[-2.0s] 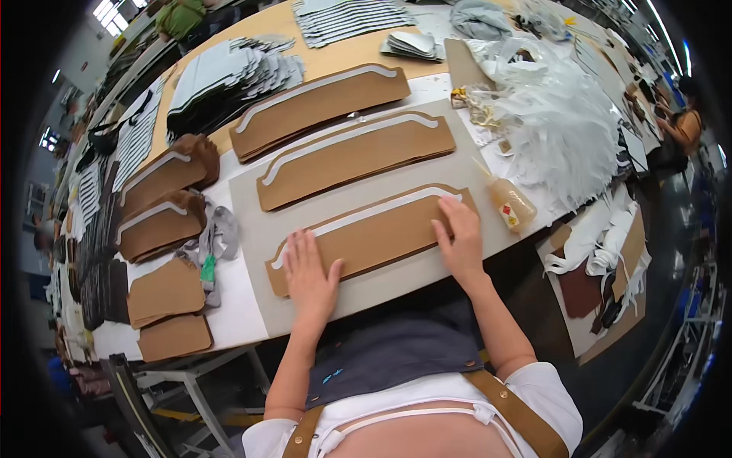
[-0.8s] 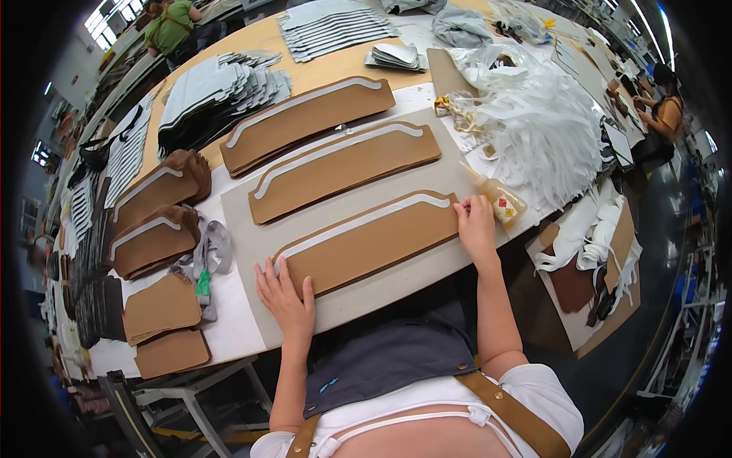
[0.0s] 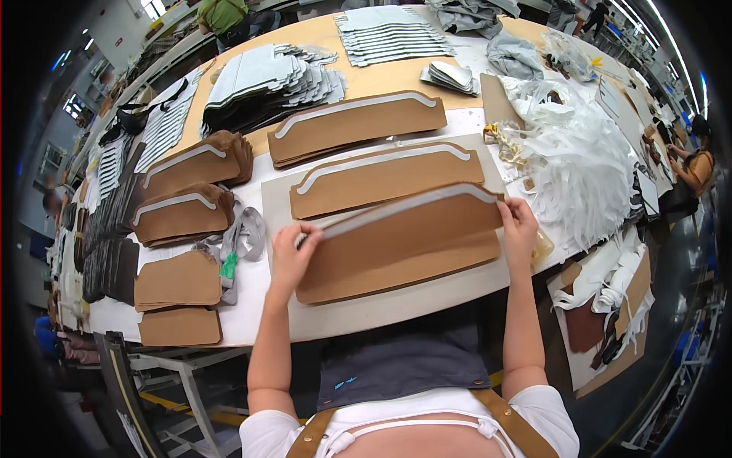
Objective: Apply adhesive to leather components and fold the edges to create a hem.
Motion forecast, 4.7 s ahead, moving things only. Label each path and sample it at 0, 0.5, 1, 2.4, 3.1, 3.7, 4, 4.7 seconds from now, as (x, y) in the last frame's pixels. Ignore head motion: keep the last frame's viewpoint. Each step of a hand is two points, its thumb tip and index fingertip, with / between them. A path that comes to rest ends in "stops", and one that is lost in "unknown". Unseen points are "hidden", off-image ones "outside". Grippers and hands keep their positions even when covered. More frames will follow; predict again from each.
brown leather panel with white trim: (403, 227) (394, 176) stops
glue squeeze bottle: (540, 243) (540, 243) (540, 243) (540, 258) (537, 257) (531, 259) (522, 256) (500, 247)
left hand: (318, 235)/(314, 234) (323, 162)/(319, 163) (309, 175)/(295, 163) (269, 192)/(282, 184) stops
right hand: (500, 204)/(502, 205) (472, 159)/(482, 161) (543, 224)/(555, 214) (543, 257)/(561, 250) (535, 261)/(558, 248) (528, 265)/(551, 249) unknown

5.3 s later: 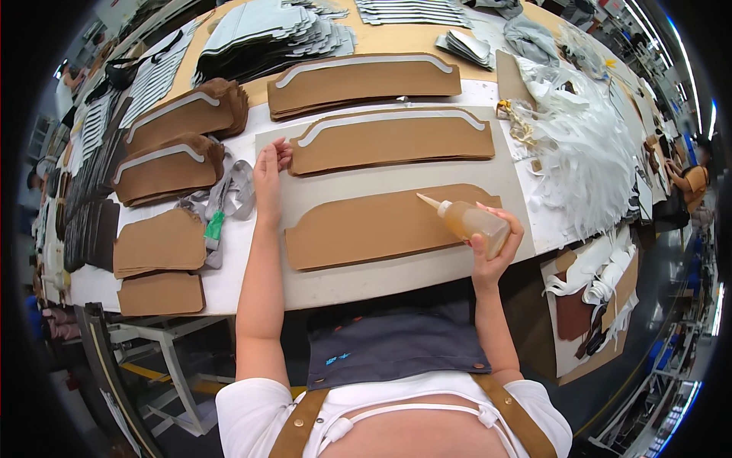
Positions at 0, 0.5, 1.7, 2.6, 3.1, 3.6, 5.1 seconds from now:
glue squeeze bottle: (474, 226) (431, 224) (361, 227) (400, 205) (537, 210) (530, 217) (530, 217)
left hand: (269, 145)/(284, 139) (271, 145)/(287, 139) (275, 142)/(292, 136) (251, 146)/(269, 137) (246, 149)/(262, 140) (242, 149)/(257, 139) (361, 235)/(350, 252)
right hand: (474, 233)/(500, 212) (433, 234)/(459, 207) (367, 241)/(389, 203) (445, 198)/(424, 182) (546, 224)/(553, 215) (588, 172)/(593, 166) (443, 226)/(447, 229)

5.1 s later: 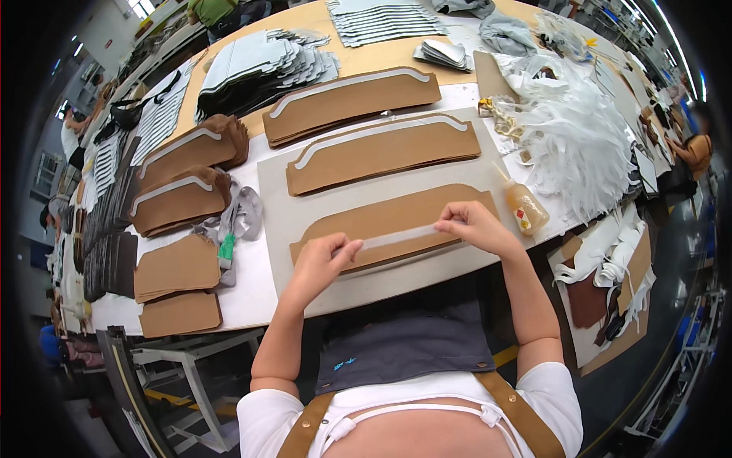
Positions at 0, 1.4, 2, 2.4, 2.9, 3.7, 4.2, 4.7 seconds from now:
white reinforcement tape strip: (397, 237) (387, 207) (388, 207) (402, 204) (405, 203) (388, 208) (397, 203) (399, 203)
left hand: (358, 242)/(351, 259) (351, 215)/(339, 218) (354, 213)/(357, 195) (363, 220)/(396, 208) (357, 222)/(392, 208) (446, 231)/(439, 187) (462, 225)/(458, 192) (463, 223)/(464, 195)
right hand: (436, 226)/(441, 229) (423, 195)/(434, 196) (423, 195)/(434, 193) (449, 193)/(456, 176) (459, 192)/(460, 176) (459, 193)/(471, 169) (475, 197)/(486, 177) (483, 213)/(485, 202)

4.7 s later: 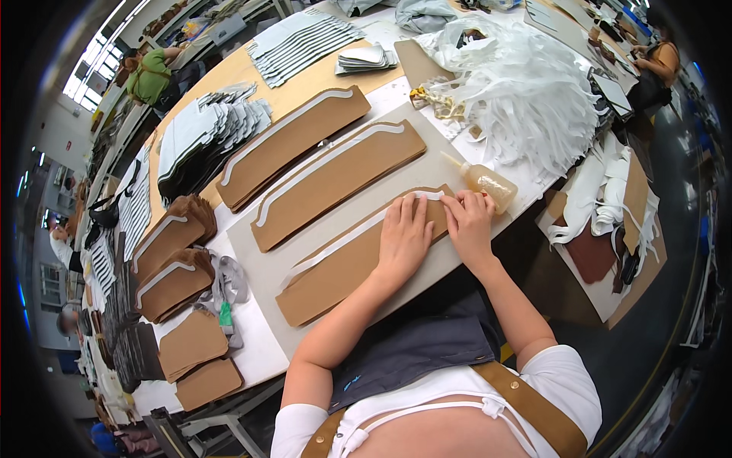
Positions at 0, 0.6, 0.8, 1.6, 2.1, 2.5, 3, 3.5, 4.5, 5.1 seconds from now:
left hand: (431, 225)/(422, 197) (435, 224)/(432, 197) (435, 223)/(431, 197) (298, 273)/(288, 280) (299, 273)/(292, 281) (300, 272)/(291, 280) (296, 281)/(289, 290) (285, 297)/(274, 295) (294, 295)/(283, 291) (292, 297)/(283, 291)
right hand: (448, 208)/(445, 197) (449, 208)/(446, 193) (449, 207)/(447, 192) (358, 260)/(345, 248) (345, 271)/(331, 261) (339, 274)/(325, 263) (317, 288)/(302, 280) (317, 296)/(299, 285) stops

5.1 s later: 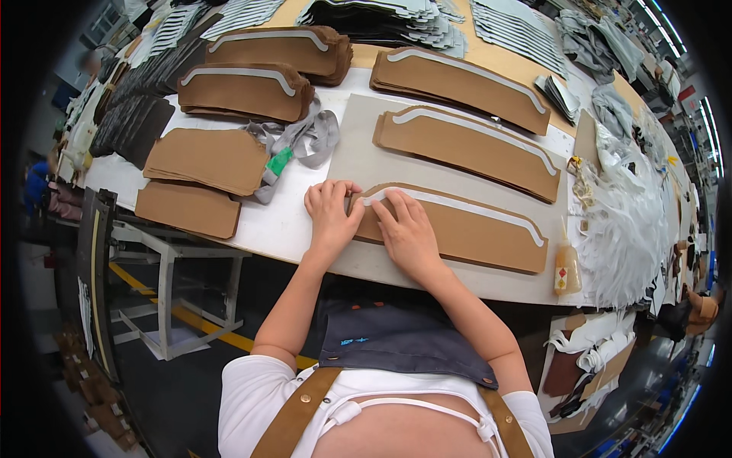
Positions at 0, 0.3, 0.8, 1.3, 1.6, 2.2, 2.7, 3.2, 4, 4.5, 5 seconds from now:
brown leather panel: (451, 231) (451, 231) (451, 231) (451, 231) (451, 231) (451, 231) (454, 226) (483, 146) (470, 152) stops
glue squeeze bottle: (566, 268) (566, 268) (566, 268) (566, 268) (566, 268) (566, 268) (566, 268) (566, 268) (566, 268) (565, 267) (574, 292)
white reinforcement tape strip: (457, 205) (452, 204) (452, 204) (452, 204) (452, 204) (452, 204) (458, 205) (487, 124) (477, 129) stops
left hand: (357, 203)/(354, 190) (356, 201)/(355, 182) (409, 228)/(399, 187) (404, 228)/(388, 184) (394, 227)/(376, 184) (365, 232)/(343, 190) (383, 245)/(393, 219) (396, 123)/(424, 111) (385, 153)/(402, 139) (363, 139)/(373, 130) (354, 135)/(366, 128)
right hand: (383, 225)/(378, 202) (404, 218)/(404, 195) (427, 240)/(456, 201) (482, 248)/(524, 227) (507, 254)/(533, 238) (496, 267)/(506, 249) (510, 254)/(516, 250) (556, 176)/(556, 175) (536, 212)/(541, 204) (562, 273)/(576, 278) (579, 298)/(590, 295)

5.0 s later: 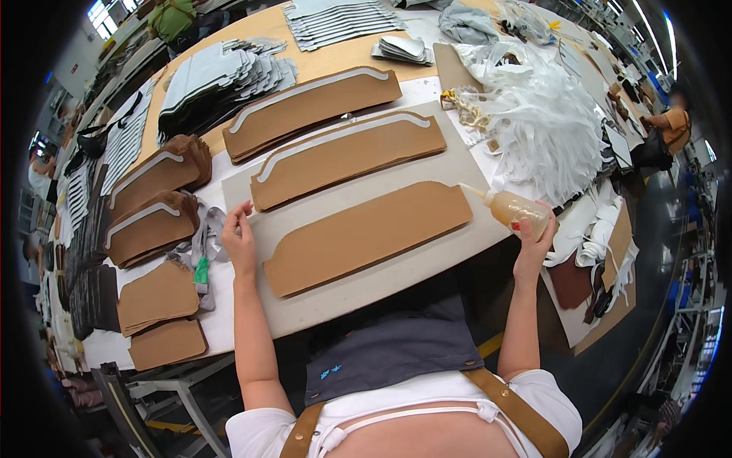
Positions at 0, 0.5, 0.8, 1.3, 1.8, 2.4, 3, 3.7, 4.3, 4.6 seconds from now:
glue squeeze bottle: (518, 213) (510, 219) (509, 220) (507, 220) (499, 221) (488, 213) (465, 214) (412, 228) (364, 240) (338, 247)
right hand: (527, 215)/(539, 203) (507, 224)/(529, 208) (506, 224)/(529, 208) (504, 226)/(528, 210) (496, 229)/(520, 210) (486, 220)/(509, 202) (465, 221)/(488, 200) (416, 237)/(438, 206) (373, 250)/(390, 213) (352, 256)/(364, 219)

